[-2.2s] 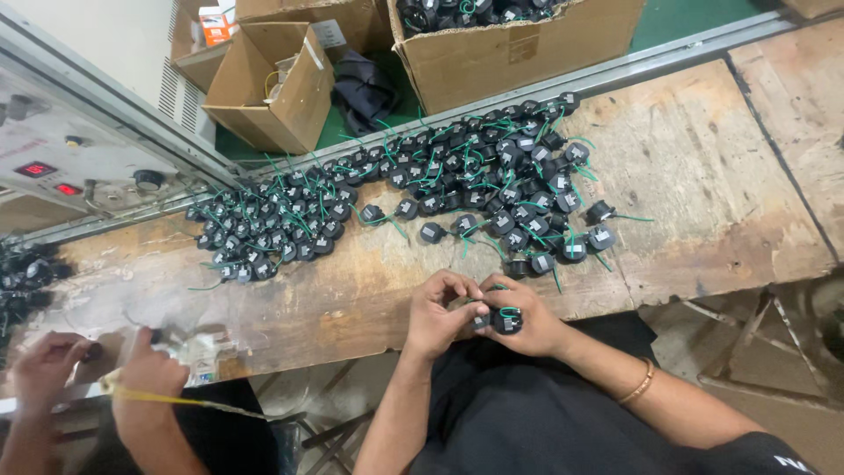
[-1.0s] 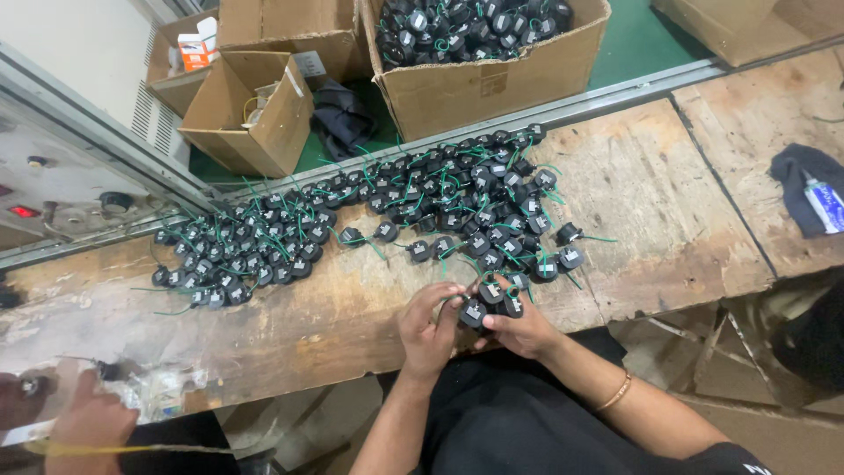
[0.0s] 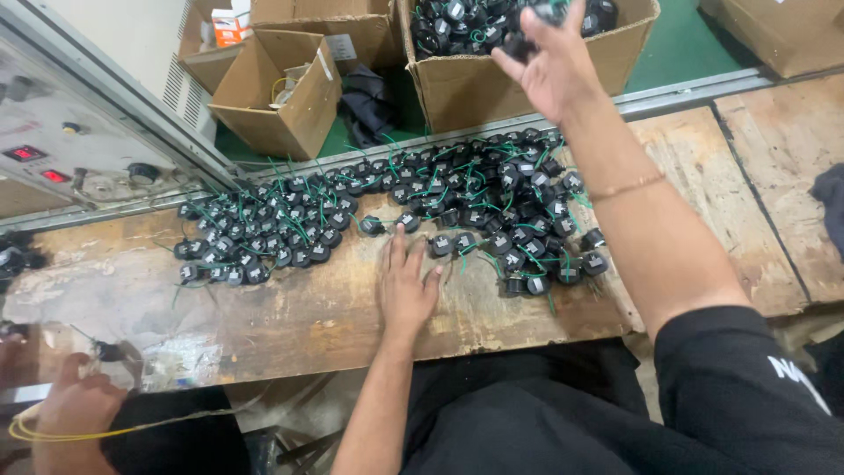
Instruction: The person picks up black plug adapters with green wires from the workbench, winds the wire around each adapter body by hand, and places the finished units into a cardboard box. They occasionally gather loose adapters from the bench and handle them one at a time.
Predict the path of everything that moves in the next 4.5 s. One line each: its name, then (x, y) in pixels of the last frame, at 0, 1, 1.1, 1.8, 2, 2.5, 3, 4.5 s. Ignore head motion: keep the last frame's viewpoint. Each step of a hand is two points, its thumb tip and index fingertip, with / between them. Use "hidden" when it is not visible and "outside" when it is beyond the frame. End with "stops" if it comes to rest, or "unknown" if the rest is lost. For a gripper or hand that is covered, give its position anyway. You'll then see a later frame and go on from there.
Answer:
black adapter with green wire: (442, 245) (485, 318) (486, 320) (480, 324) (498, 322) (496, 312) (497, 321) (503, 328)
black adapter with green wire: (466, 243) (466, 243) (466, 243) (466, 243) (466, 243) (444, 296) (480, 313) hidden
black adapter with green wire: hidden hidden hidden (511, 261) (511, 261) (511, 261) (511, 261) (481, 333)
left hand: (438, 272)/(422, 243) (478, 299)/(482, 292) (478, 301)/(482, 295) (474, 318)/(472, 303) (450, 278)/(448, 261) (432, 281)/(429, 267) (476, 312)/(471, 305) (482, 314)/(462, 304)
right hand: (530, 25)/outside (475, 343)/(464, 314) (476, 342)/(464, 315) (477, 337)/(476, 318) (476, 336)/(476, 315) (479, 334)/(479, 283) (483, 329)/(481, 302) (480, 350)/(478, 317)

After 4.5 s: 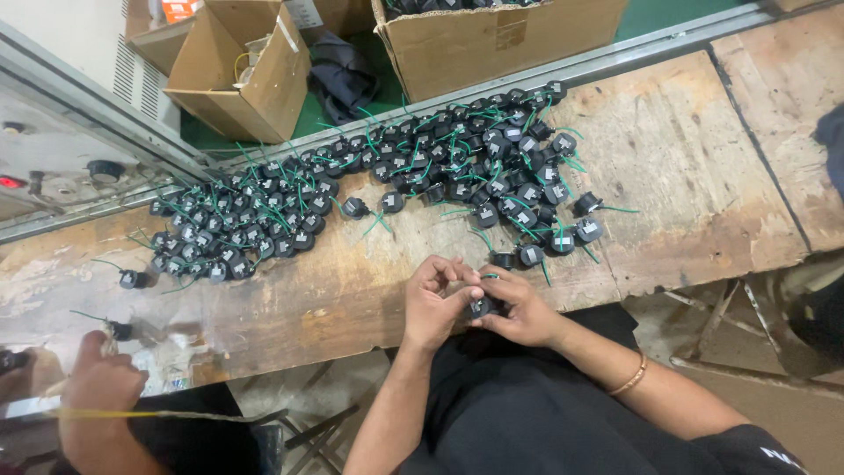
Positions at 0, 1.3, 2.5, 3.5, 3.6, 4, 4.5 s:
black adapter with green wire: (498, 303) (513, 282) (515, 298) (536, 278) (538, 277) (534, 285) (544, 269)
black adapter with green wire: (477, 307) (491, 285) (508, 276) (519, 261) (521, 261) (516, 268) (528, 249)
black adapter with green wire: (502, 260) (458, 322) (487, 285) (502, 295) (505, 299) hidden hidden
black adapter with green wire: (485, 214) (485, 214) (485, 214) (489, 276) (496, 284) (489, 293) (505, 263)
left hand: (477, 289)/(456, 280) (452, 298)/(453, 297) (488, 269)/(477, 262) (479, 244)/(481, 235) (479, 250)/(484, 238) (488, 279)/(471, 261) (432, 210)/(428, 200)
right hand: (477, 324)/(473, 291) (487, 303)/(493, 274) (488, 302)/(495, 268) (513, 288)/(502, 248) (513, 290)/(508, 251) (505, 300)/(503, 261) (529, 277)/(514, 234)

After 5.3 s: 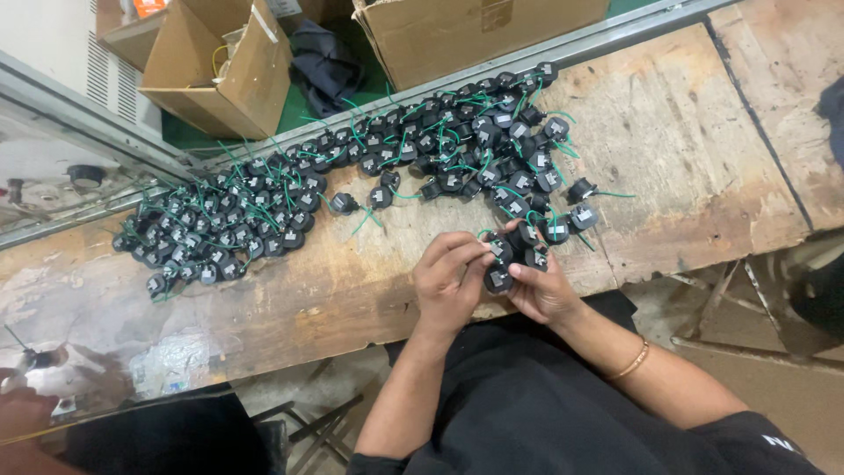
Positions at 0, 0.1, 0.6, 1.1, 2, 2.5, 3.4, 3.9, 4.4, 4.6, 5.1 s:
black adapter with green wire: (537, 260) (539, 258) (537, 261) (516, 262) (519, 263) (520, 270) hidden hidden hidden hidden hidden
black adapter with green wire: (498, 249) (499, 248) (497, 253) (464, 258) hidden hidden hidden hidden hidden hidden hidden
black adapter with green wire: (498, 278) (499, 278) (498, 280) (470, 283) (473, 292) hidden hidden hidden hidden hidden hidden
black adapter with green wire: (390, 179) (390, 179) (390, 179) (493, 237) (492, 249) (492, 255) hidden hidden hidden hidden hidden
cluster of black wired adapters: (280, 211) (280, 211) (280, 211) (280, 211) (280, 211) (280, 211) (280, 211) (280, 211) (277, 216) (293, 208) (450, 217)
left hand: (491, 255)/(484, 247) (487, 262)/(481, 254) (436, 223)/(431, 219) (422, 224)/(420, 212) (468, 257)/(466, 248) (496, 268)/(476, 257) (392, 254)/(386, 254) (332, 244)/(316, 238) (280, 185)/(249, 174) (315, 208)/(276, 192) (501, 212)/(469, 169)
right hand: (512, 270)/(509, 226) (513, 269)/(511, 225) (516, 269)/(508, 229) (510, 272)/(480, 226) (501, 272)/(481, 242) (506, 282)/(482, 246) unknown

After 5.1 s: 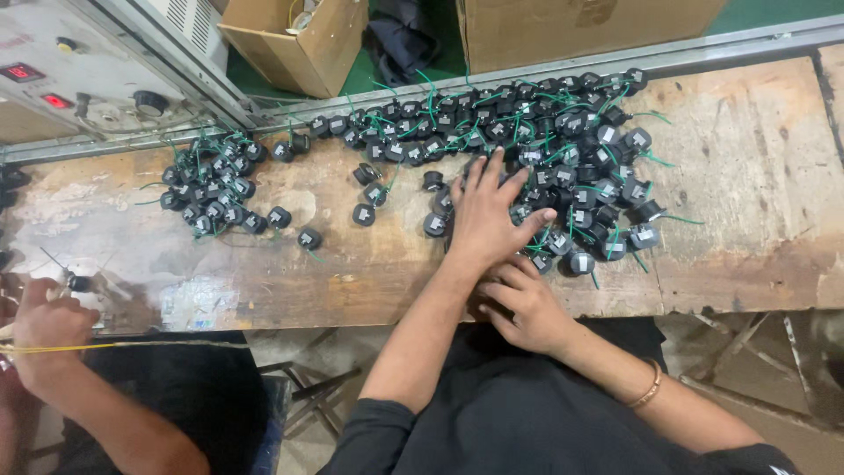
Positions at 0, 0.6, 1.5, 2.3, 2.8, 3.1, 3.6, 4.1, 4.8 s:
cluster of black wired adapters: (224, 207) (232, 203) (445, 195) stops
cluster of black wired adapters: (211, 161) (211, 161) (211, 161) (236, 173) (385, 197) (384, 213) (382, 225) (386, 219) (386, 219)
left hand: (551, 216)/(525, 166) (261, 187)/(229, 184) (416, 186)/(394, 160) (257, 150)/(222, 134) (416, 181)/(376, 160) (414, 208)/(379, 182) (381, 257)/(344, 232) (349, 215)/(333, 209) (356, 228)/(336, 226)
right hand: (484, 309)/(478, 289) (491, 304)/(479, 276) (480, 318)/(467, 300) (473, 318)/(463, 301) (472, 329)/(458, 310) (471, 329)/(459, 310) (498, 321)/(496, 316) (512, 338)/(507, 333) (509, 330)/(503, 326)

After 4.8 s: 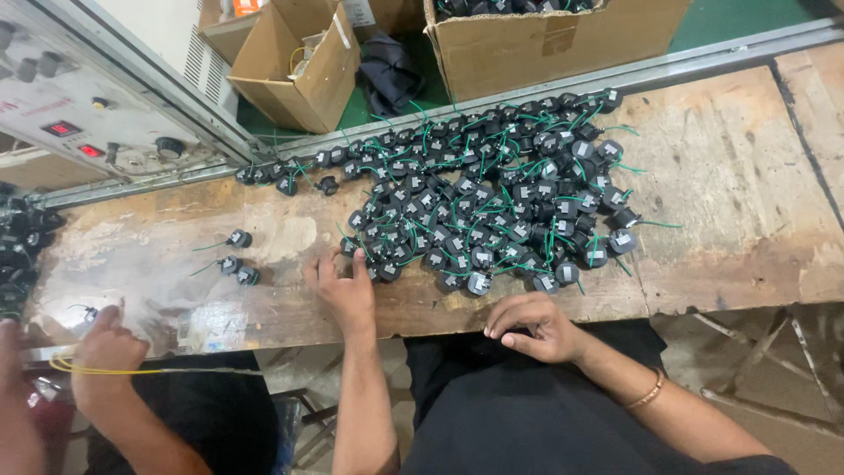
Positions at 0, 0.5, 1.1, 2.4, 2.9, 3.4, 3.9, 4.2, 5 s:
black adapter with green wire: hidden (351, 272) (521, 309) (514, 308) (520, 309) (520, 307) (509, 317) (510, 313) (510, 302)
black adapter with green wire: hidden (373, 277) (373, 277) (367, 283) (496, 308) (501, 309) (510, 303) (507, 304) (508, 291)
black adapter with green wire: hidden (391, 272) (391, 272) (391, 272) (391, 272) (391, 272) (395, 273) (403, 277) (426, 289)
left hand: (357, 251)/(339, 250) (341, 267)/(331, 259) (509, 293)/(520, 285) (381, 271)/(371, 269) (510, 296)/(503, 286) (501, 309)/(486, 304) (400, 275)/(389, 265) (416, 271)/(410, 261) (413, 278)/(409, 276)
right hand: (504, 340)/(499, 338) (505, 340)/(500, 338) (505, 326)/(496, 292) (496, 324)/(487, 295) (505, 325)/(497, 293) (495, 327)/(499, 302) (504, 318)/(492, 289) (497, 314)/(488, 315) (495, 321)/(482, 282)

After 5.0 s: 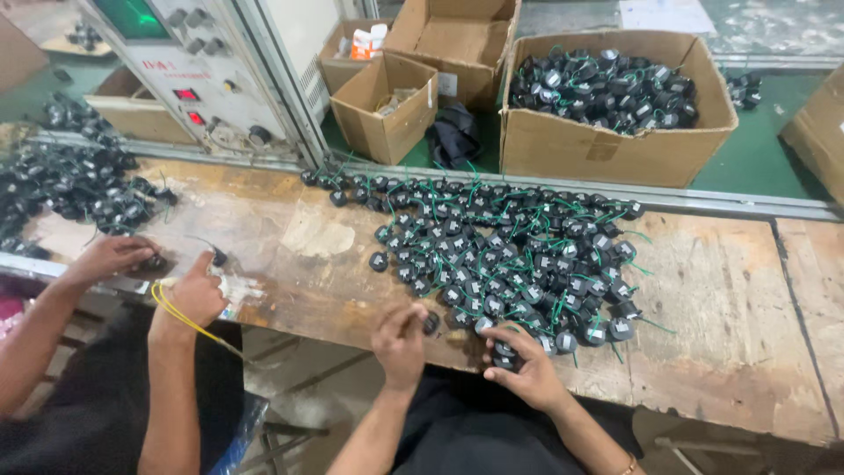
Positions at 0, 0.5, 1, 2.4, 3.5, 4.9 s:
black adapter with green wire: (505, 348) hidden hidden (518, 361) (533, 353) (533, 358)
black adapter with green wire: (430, 323) (490, 364) (488, 369) (503, 350) (513, 344) (521, 340)
black adapter with green wire: hidden hidden hidden (414, 294) (414, 294) (494, 356)
left hand: (420, 311)/(418, 307) (485, 355)/(487, 347) (463, 348)/(450, 343) (479, 336)/(493, 330) (377, 296)/(371, 293) (446, 320)/(440, 314)
right hand: (483, 376)/(482, 336) (487, 387)/(486, 353) (478, 388)/(481, 360) (488, 366)/(500, 321) (515, 361)/(501, 334) (506, 370)/(506, 340)

